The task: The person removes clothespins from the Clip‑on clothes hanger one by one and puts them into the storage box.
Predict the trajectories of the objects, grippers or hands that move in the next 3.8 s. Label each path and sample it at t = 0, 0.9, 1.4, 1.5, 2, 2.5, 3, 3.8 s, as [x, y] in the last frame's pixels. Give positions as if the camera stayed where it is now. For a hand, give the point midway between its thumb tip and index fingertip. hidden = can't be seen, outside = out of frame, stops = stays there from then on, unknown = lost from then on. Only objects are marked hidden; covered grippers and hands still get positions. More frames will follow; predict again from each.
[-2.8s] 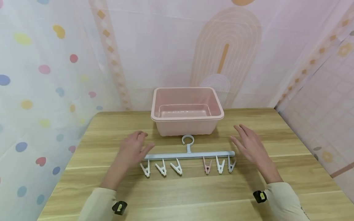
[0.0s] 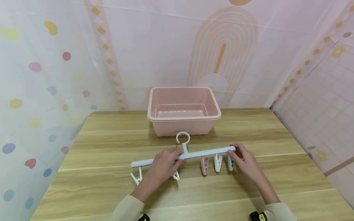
light blue clip hanger: [185, 155] [173, 153] [170, 152] [171, 152] [171, 154] [173, 157] [171, 157] [165, 156]
gray clothespin: [231, 163] [228, 156] [229, 149] [229, 149] [234, 146] [238, 145] [238, 142] [233, 141]
white clothespin: [218, 163] [207, 156] [205, 153] [205, 153] [209, 151] [211, 153] [212, 154] [206, 153]
pink clothespin: [204, 166] [193, 160] [191, 157] [191, 157] [194, 157] [197, 156] [197, 145] [192, 143]
left hand: [175, 157] [161, 155] [159, 154] [159, 153] [161, 157] [164, 163] [161, 161] [155, 159]
right hand: [220, 147] [215, 153] [216, 150] [217, 150] [222, 148] [224, 145] [222, 143] [217, 141]

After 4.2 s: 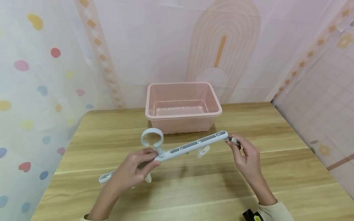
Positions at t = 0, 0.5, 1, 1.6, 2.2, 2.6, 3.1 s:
gray clothespin: [235, 142] [231, 142] [228, 145] [234, 136] [223, 127] [217, 118] [207, 109]
white clothespin: [204, 152] [207, 149] [209, 141] [203, 151] [204, 151] stops
left hand: [153, 161] [159, 161] [162, 159] [160, 163] stops
right hand: [219, 140] [217, 139] [215, 141] [222, 135] [211, 126] [205, 119] [196, 110]

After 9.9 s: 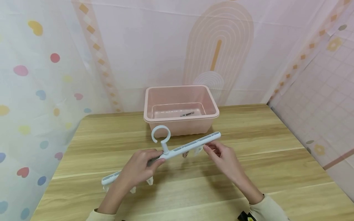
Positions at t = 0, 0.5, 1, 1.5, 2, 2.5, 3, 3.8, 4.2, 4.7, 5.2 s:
white clothespin: [199, 150] [199, 149] [203, 155] [208, 153] [208, 148] [208, 146] [208, 146] [211, 153] [209, 147] stops
pink clothespin: [185, 155] [185, 154] [189, 154] [192, 155] [188, 153] [185, 154] [185, 154] [195, 158] [195, 153] [185, 154] [188, 154]
right hand: [195, 146] [194, 147] [190, 153] [195, 153] [194, 148] [198, 150] [195, 149] [199, 154] [194, 146] [195, 148] [198, 148]

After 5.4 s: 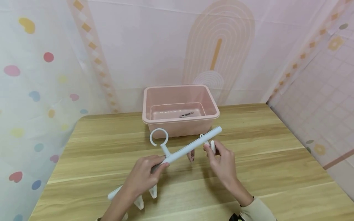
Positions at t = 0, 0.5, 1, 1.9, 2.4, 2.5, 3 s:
white clothespin: [211, 146] [207, 152] [212, 144] [204, 131] [199, 122] [199, 121] [196, 114]
right hand: [197, 147] [193, 148] [200, 146] [193, 131] [189, 123] [189, 122] [187, 115]

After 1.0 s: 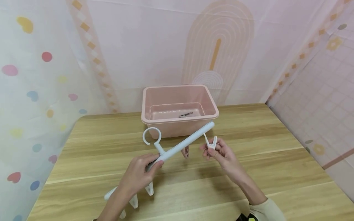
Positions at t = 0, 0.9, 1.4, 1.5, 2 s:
white clothespin: [211, 144] [203, 131] [199, 122] [198, 121] [195, 114]
right hand: [199, 146] [192, 131] [188, 123] [188, 122] [186, 115]

